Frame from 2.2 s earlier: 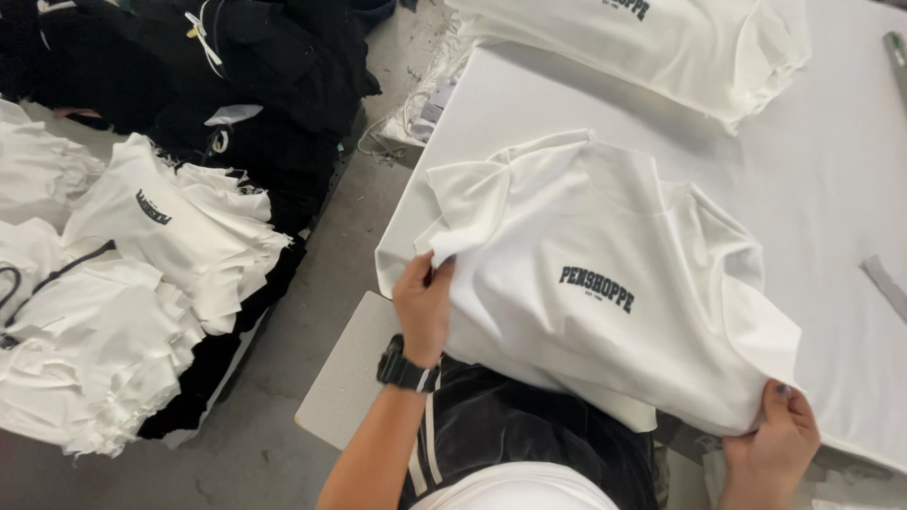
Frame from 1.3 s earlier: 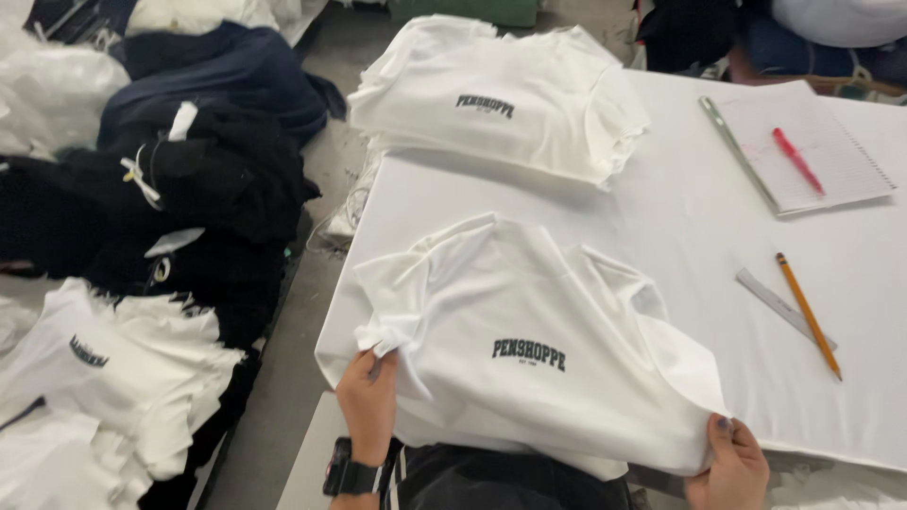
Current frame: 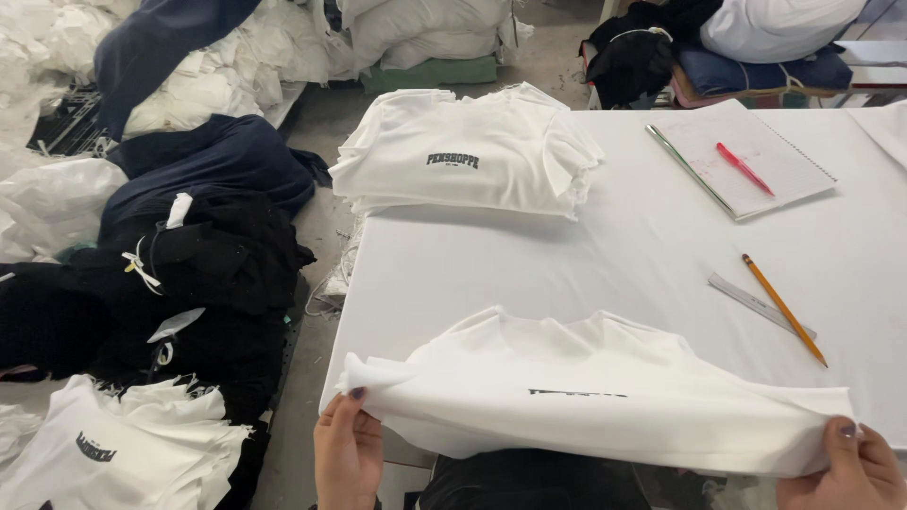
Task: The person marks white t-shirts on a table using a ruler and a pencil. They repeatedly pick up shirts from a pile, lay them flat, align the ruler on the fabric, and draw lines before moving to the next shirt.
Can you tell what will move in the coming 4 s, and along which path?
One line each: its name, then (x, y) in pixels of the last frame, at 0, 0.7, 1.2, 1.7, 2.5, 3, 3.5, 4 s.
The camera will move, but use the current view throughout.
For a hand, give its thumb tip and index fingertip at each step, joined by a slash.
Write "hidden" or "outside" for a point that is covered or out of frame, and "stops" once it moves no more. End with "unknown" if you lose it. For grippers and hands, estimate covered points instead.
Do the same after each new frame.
white Penshoppe t-shirt: (578, 397) (600, 426) (611, 444) (608, 436) (623, 461) (605, 444) (580, 424) (547, 225)
left hand: (361, 396)/(368, 385) (343, 407)/(348, 426) (322, 423)/(319, 456) (321, 422)/(298, 428) (334, 435)/(317, 440) (300, 437)/(278, 442) (296, 369)/(281, 356) (344, 261)/(319, 249)
right hand: (846, 424)/(833, 439) outside outside (890, 425)/(903, 440) unknown

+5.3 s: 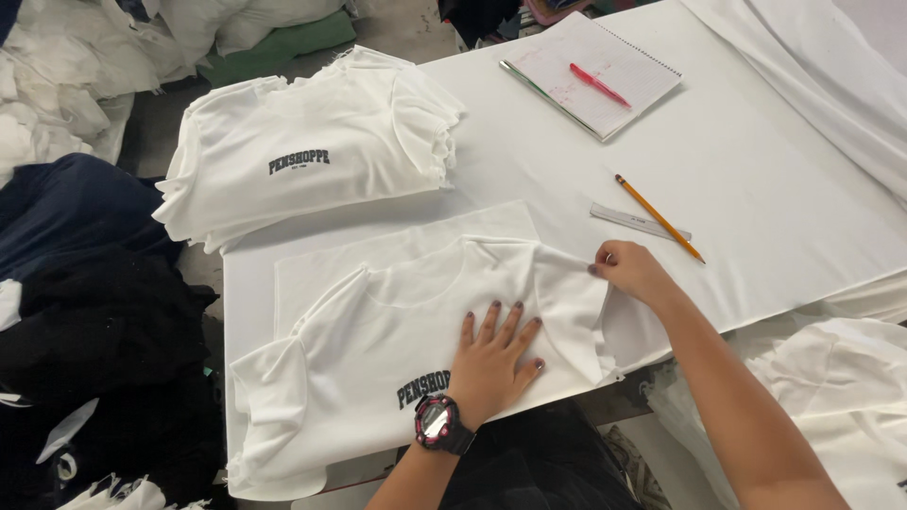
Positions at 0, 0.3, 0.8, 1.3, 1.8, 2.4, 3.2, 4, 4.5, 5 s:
short metal ruler: (641, 222) (641, 222) (641, 222) (641, 222) (641, 222) (641, 222) (641, 222) (641, 222) (656, 236) (659, 243)
left hand: (546, 368)/(540, 328) (539, 353)/(530, 325) (537, 291)/(533, 260) (532, 291)/(526, 266) (490, 301)/(476, 268) (515, 324)/(498, 287) (539, 309)/(519, 272) (482, 254)/(463, 253) (479, 257)/(464, 244) (479, 264)/(462, 242)
right hand: (591, 275)/(596, 275) (585, 256)/(595, 258) (522, 243)/(537, 248) (560, 254)/(581, 247) (582, 307)/(597, 272) (541, 244)/(548, 217) (533, 235)/(544, 231) (633, 233)/(649, 211) (639, 234)/(649, 219) (638, 236)/(648, 229)

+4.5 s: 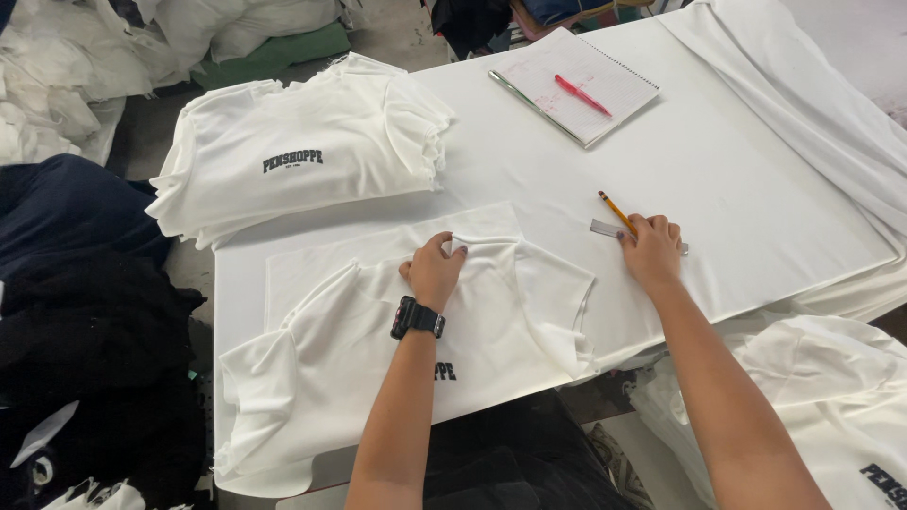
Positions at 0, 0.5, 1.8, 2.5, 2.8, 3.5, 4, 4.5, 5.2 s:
yellow pencil: (638, 231) (635, 235) (539, 251) (584, 242) (589, 268) (606, 297) (613, 297) (614, 298) (589, 259)
short metal ruler: (635, 237) (637, 244) (546, 256) (554, 263) (555, 265) (561, 266) (561, 264) (560, 261) (551, 259)
left hand: (466, 254)/(452, 242) (466, 260)/(450, 239) (540, 292)/(547, 263) (532, 296)/(537, 266) (533, 298)/(541, 269) (543, 299)/(552, 278) (542, 299)/(550, 276) (562, 304)/(557, 277) (564, 303)/(558, 278)
right hand: (619, 234)/(628, 220) (618, 236)/(628, 230) (538, 264)/(542, 250) (569, 266)/(581, 244) (578, 291)/(584, 281) (607, 313)/(608, 300) (609, 307)/(612, 298) (612, 308)/(612, 301) (550, 250)/(553, 244)

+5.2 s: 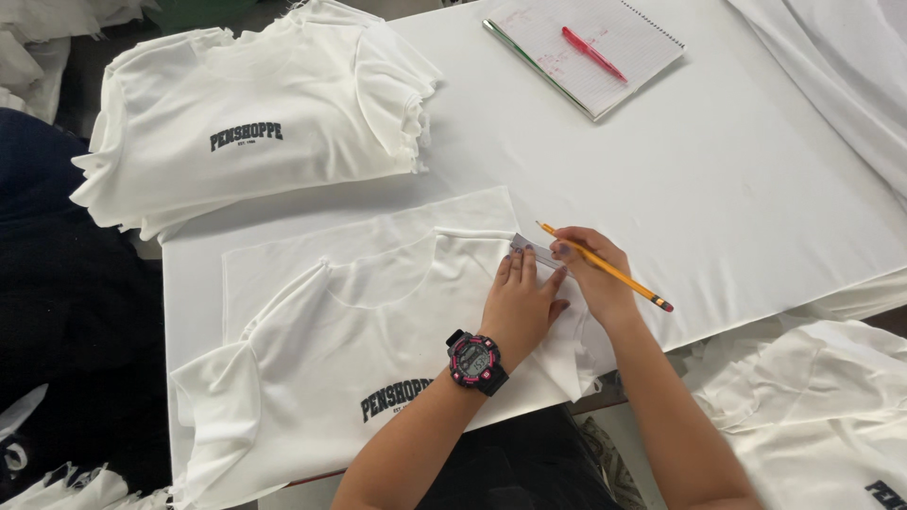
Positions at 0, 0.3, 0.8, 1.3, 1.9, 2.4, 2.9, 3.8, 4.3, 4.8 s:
white Penshoppe t-shirt: (384, 358) (384, 358) (384, 358) (384, 358) (384, 358) (384, 358) (384, 358) (406, 344) (413, 347) (414, 341)
yellow pencil: (605, 266) (594, 251) (588, 244) (680, 282) (682, 291) (678, 313) (603, 309) (545, 272) (364, 367) (367, 362)
left hand: (570, 308)/(564, 276) (568, 306)/(562, 279) (567, 306)/(558, 279) (567, 309)/(564, 278) (564, 306)/(562, 277) (567, 303)/(565, 273) (471, 304)/(459, 265) (219, 337)/(204, 339) (246, 343)/(231, 344) (202, 323)/(205, 337)
right hand: (558, 251)/(560, 242) (540, 254)/(549, 251) (535, 251)/(542, 253) (603, 278)/(611, 280) (615, 289)/(622, 290) (622, 304)/(601, 293) (601, 279)/(588, 278) (539, 256)/(538, 241) (338, 350)/(332, 338) (342, 346)/(343, 336)

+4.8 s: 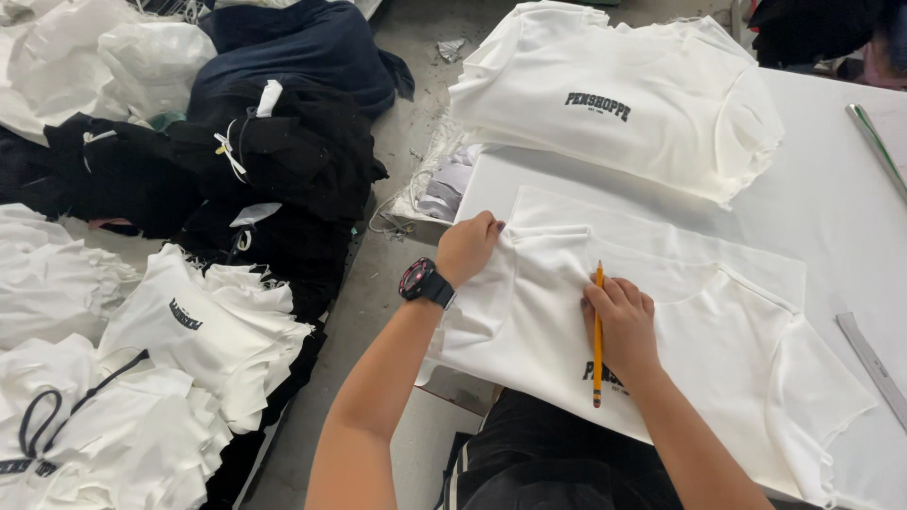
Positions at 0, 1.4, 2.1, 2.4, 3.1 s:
yellow pencil: (598, 334) (599, 332) (587, 258) (585, 255) (579, 253)
left hand: (507, 226)/(493, 238) (521, 208)/(504, 230) (518, 239)/(501, 233) (516, 230)/(495, 236) (513, 240)/(500, 239)
right hand: (586, 309)/(586, 302) (588, 310)/(586, 302) (581, 242)/(589, 233) stops

